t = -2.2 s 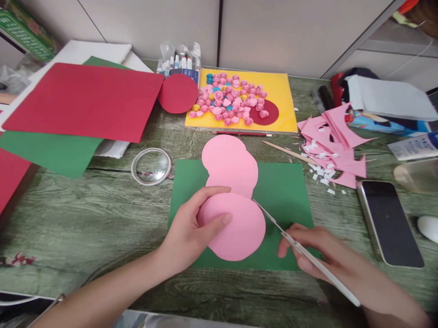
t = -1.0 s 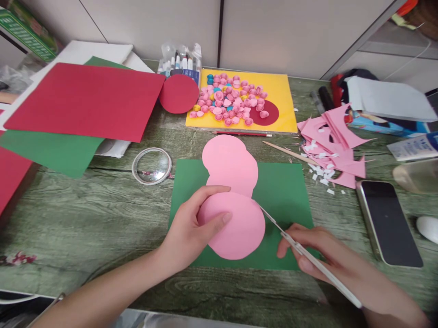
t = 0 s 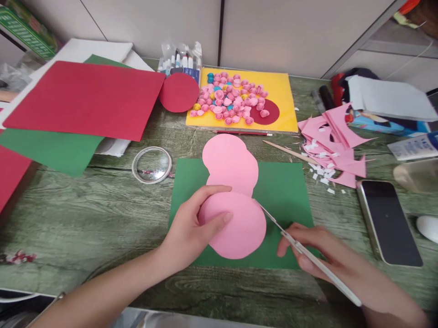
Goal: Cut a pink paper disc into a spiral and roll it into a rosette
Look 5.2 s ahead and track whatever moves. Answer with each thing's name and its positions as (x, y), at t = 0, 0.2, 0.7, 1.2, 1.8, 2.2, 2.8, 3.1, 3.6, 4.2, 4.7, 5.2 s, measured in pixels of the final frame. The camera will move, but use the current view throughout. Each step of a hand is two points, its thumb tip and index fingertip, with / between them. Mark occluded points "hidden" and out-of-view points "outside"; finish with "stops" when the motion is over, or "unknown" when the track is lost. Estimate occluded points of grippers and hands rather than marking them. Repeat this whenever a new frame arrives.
pink paper disc: (234, 225) (235, 227) (235, 227) (233, 224) (231, 220) (229, 220) (228, 201) (222, 187) (219, 187) (222, 193) (230, 205) (230, 204)
white-handled scissors: (296, 244) (295, 243) (294, 242) (318, 223) (352, 195) (358, 181) (374, 194) (284, 252) (274, 257) (266, 250) (269, 246) (268, 245)
left hand: (230, 213)/(228, 192) (231, 214)/(229, 194) (230, 214)/(229, 194) (228, 212)/(227, 191) (225, 209)/(223, 188) (223, 207)/(221, 186) (222, 205)/(224, 188) (219, 203)/(213, 178) (217, 205)/(207, 178) (221, 213)/(212, 183) (229, 224)/(223, 194) (229, 223)/(223, 194)

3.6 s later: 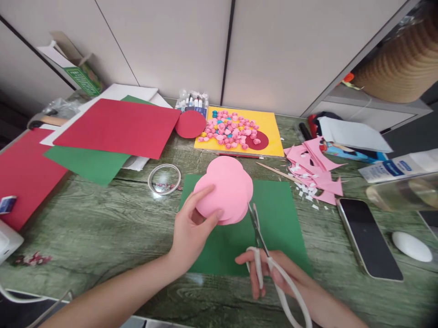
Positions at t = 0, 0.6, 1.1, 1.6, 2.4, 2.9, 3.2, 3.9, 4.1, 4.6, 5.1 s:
pink paper disc: (222, 195) (224, 200) (230, 210) (230, 209) (229, 204) (227, 203) (228, 203) (232, 208) (232, 208) (231, 206) (229, 204)
white-handled scissors: (264, 252) (258, 248) (261, 245) (260, 245) (259, 244) (258, 244) (259, 244) (264, 245) (263, 244) stops
left hand: (220, 209)/(213, 188) (223, 215)/(216, 192) (229, 225)/(225, 201) (229, 225)/(225, 201) (227, 222)/(229, 211) (227, 222)/(226, 203) (228, 222)/(227, 203) (230, 226)/(231, 207) (230, 225)/(231, 207) (229, 224)/(230, 208) (229, 224)/(228, 204)
right hand: (271, 271)/(240, 265) (264, 261)/(234, 260) (263, 255)/(238, 254) (260, 253)/(240, 258) (256, 252)/(242, 260) (255, 252)/(242, 262) (256, 253)/(241, 261) (261, 248)/(242, 253) stops

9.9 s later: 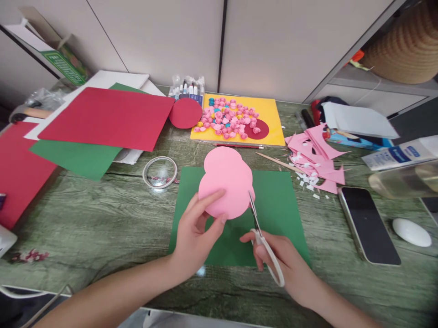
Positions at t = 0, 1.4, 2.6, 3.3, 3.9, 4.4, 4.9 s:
left hand: (224, 216)/(225, 193) (226, 217)/(227, 196) (226, 218)/(229, 200) (224, 217)/(231, 204) stops

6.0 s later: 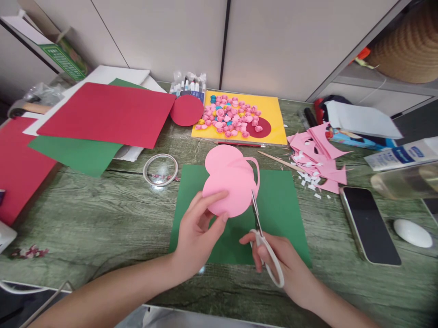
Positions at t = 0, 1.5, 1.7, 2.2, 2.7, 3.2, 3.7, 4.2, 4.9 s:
left hand: (226, 215)/(228, 195) (227, 216)/(234, 201) (226, 216)/(233, 201) (227, 214)/(232, 199) (227, 217)/(235, 204) (228, 215)/(233, 200) (228, 216)/(235, 204) stops

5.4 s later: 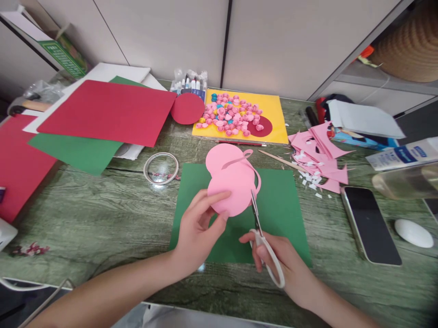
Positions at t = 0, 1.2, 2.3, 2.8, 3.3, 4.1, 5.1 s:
left hand: (227, 213)/(233, 196) (228, 213)/(234, 197) (230, 215)/(237, 204) (226, 213)/(236, 205) (229, 213)/(237, 203) (227, 211)/(232, 196) (226, 211)/(231, 195)

